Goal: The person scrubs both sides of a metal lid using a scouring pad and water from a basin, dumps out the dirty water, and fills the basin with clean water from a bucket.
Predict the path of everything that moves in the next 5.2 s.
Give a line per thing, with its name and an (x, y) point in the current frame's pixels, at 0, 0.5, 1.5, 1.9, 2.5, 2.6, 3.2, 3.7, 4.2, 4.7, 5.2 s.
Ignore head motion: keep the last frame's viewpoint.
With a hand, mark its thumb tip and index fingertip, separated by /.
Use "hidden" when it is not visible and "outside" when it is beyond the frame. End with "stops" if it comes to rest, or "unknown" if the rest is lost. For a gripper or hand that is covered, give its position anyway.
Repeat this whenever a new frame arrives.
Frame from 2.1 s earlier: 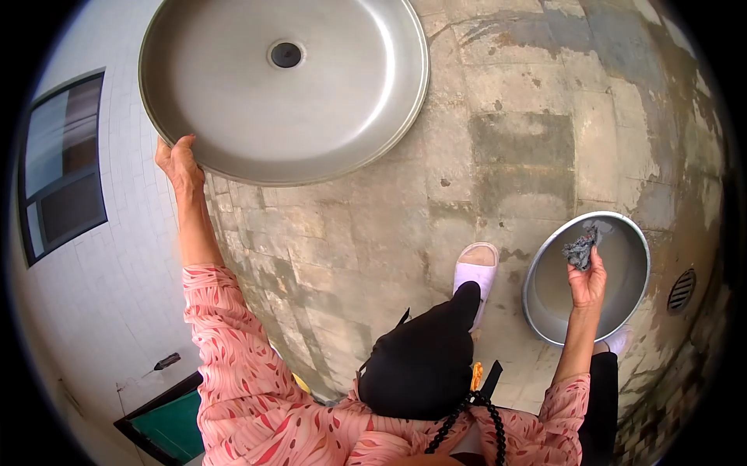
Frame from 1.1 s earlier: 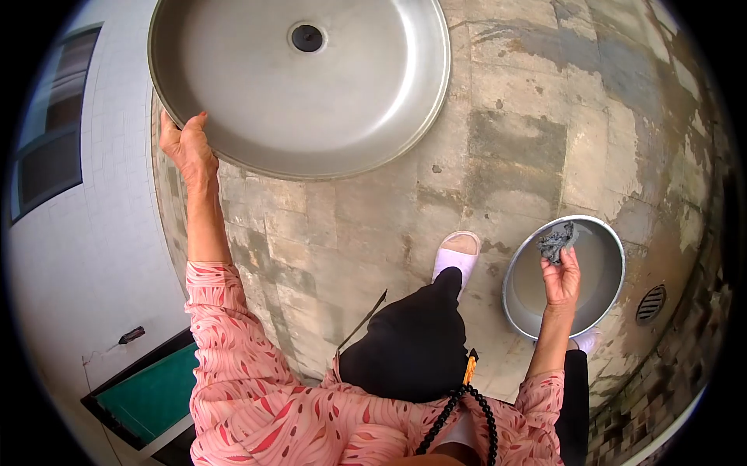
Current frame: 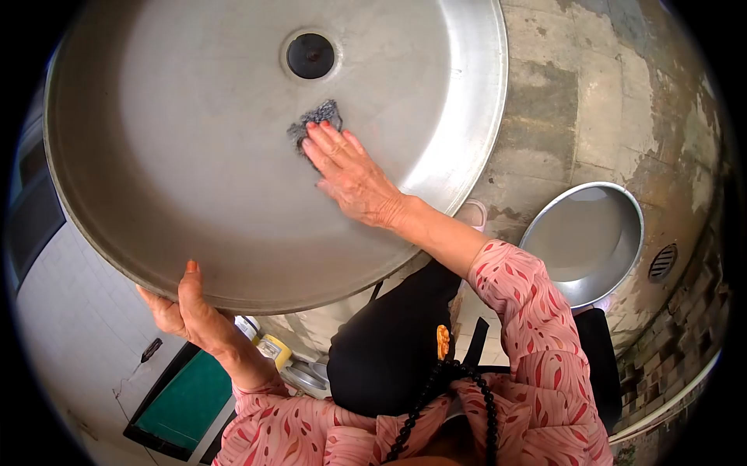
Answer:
large round metal lid: (286, 105) (294, 100) (341, 83) (347, 84) (330, 72) (328, 71) (333, 76) stops
gray scouring pad: (315, 123) (391, 126) (457, 125) stops
round steel wash basin: (582, 245) (582, 245) (582, 245) (582, 245) (582, 245) (578, 242) (580, 224) (624, 233) (666, 253) (698, 257) (713, 267)
left hand: (188, 267)/(154, 247) (187, 267)/(146, 258) (241, 192)/(228, 180) (247, 187)/(239, 180) (273, 198)/(272, 193) (280, 206)/(279, 200) outside/(629, 436) (604, 394)/(641, 379) (616, 373)/(648, 354) (624, 353)/(651, 333) (626, 357)/(651, 341)
right hand: (336, 158)/(329, 121) (390, 166)/(387, 134) (440, 158)/(440, 139) (468, 171)/(461, 149) (568, 306)/(573, 306) (553, 302)/(555, 302) (544, 279)/(547, 273) (587, 284)/(585, 277) (635, 286)/(633, 270) (674, 280)/(680, 267) (696, 298)/(706, 299)

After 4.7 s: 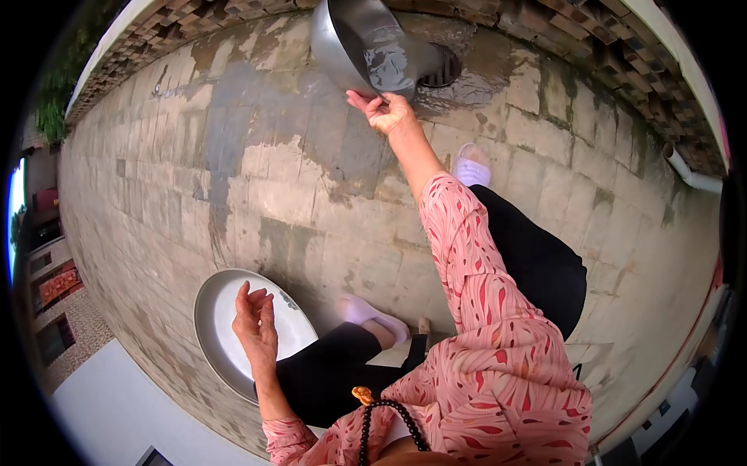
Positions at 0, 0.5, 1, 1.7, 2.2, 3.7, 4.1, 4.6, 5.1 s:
round steel wash basin: (364, 44) (334, 35) (280, 99) (196, 180) (228, 207) (287, 465) outside outside outside
left hand: (267, 300)/(250, 282) (277, 293)/(261, 272) (263, 318)/(249, 308) (271, 346)/(252, 334) (263, 331)/(250, 318) outside outside outside outside
right hand: (376, 93)/(359, 91) (334, 84)/(316, 75) (320, 154)/(316, 147) (250, 215)/(250, 211) (271, 230)/(278, 227) outside outside outside outside

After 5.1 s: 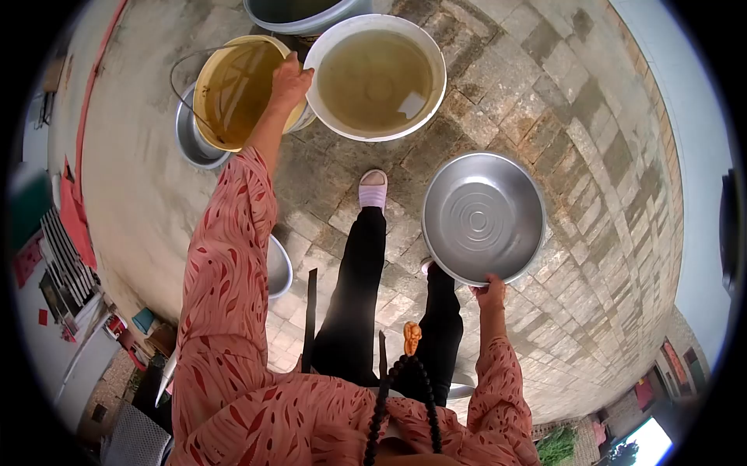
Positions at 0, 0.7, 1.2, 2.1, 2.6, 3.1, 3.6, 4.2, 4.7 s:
round steel wash basin: (483, 218) (468, 177) (487, 164) (500, 166) (502, 173) (496, 172) (492, 171) (494, 175) (499, 170)
white plastic bucket: (375, 78) (345, 85) (379, 109) (435, 121) (438, 128) (429, 127) (351, 87) (310, 79) (377, 87)
left hand: (313, 72)/(299, 67) (318, 52)/(304, 49) (356, 100)/(354, 91) (453, 124)/(444, 111) (462, 129)/(454, 115) (452, 124)/(447, 110) (338, 72)/(328, 61) (274, 52)/(268, 45) (486, 136)/(487, 123)
right hand: (486, 273)/(486, 269) (470, 218)/(473, 222) (485, 199)/(487, 203) (489, 193)/(490, 200) (495, 199)/(496, 202) (491, 201)/(490, 203) (487, 202)/(488, 203) (489, 204)/(488, 205) (519, 202)/(525, 201)

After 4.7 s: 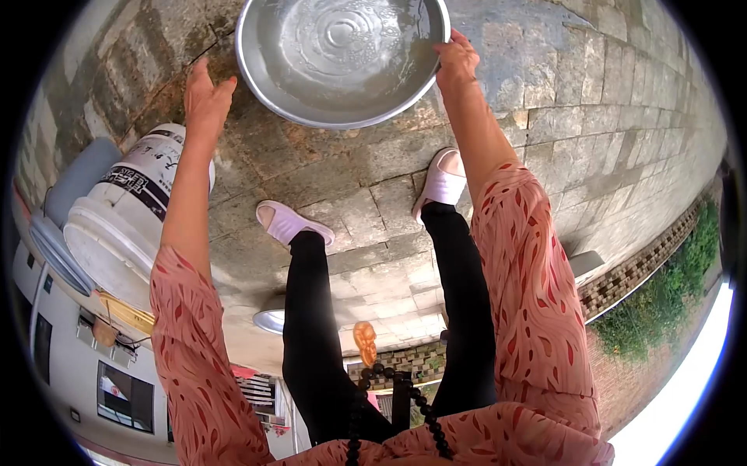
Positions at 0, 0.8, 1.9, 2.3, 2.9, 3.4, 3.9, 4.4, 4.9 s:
round steel wash basin: (342, 44) (388, 103) (474, 344) (500, 371) (518, 379) (506, 378) (507, 368) (508, 343) (497, 320)
left hand: (226, 80)/(210, 64) (286, 148)/(288, 140) (422, 378)/(419, 375) (508, 389)/(504, 383) (546, 381)/(545, 378) (532, 379)/(530, 377) (530, 365)/(531, 364) (525, 345)/(525, 343) (511, 317)/(510, 315)
right hand: (432, 44)/(444, 27) (482, 110)/(479, 99) (490, 337)/(493, 332) (490, 370)/(491, 367) (488, 385)/(487, 380) (478, 383)/(476, 381) (480, 378)/(479, 375) (487, 349)/(486, 347) (481, 327)/(479, 326)

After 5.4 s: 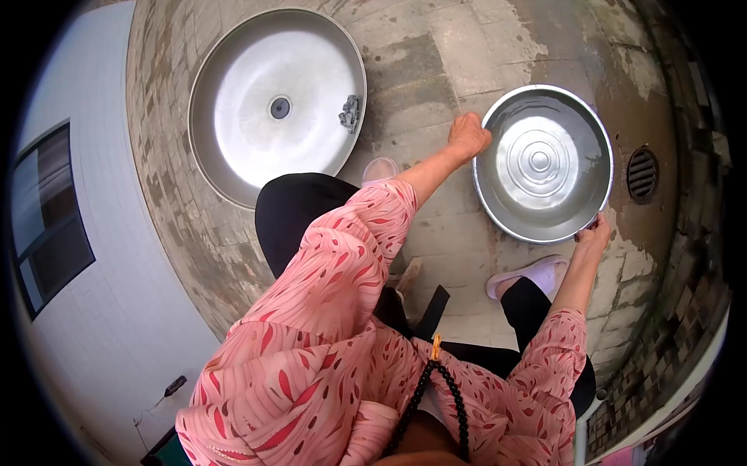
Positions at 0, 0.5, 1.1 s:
large round metal lid: (278, 107) (278, 107) (303, 114)
left hand: (482, 134)/(479, 134) (231, 46)/(229, 39) (229, 189)/(231, 188)
right hand: (596, 211)/(592, 203) (493, 123)/(495, 110) (350, 128)/(346, 123)

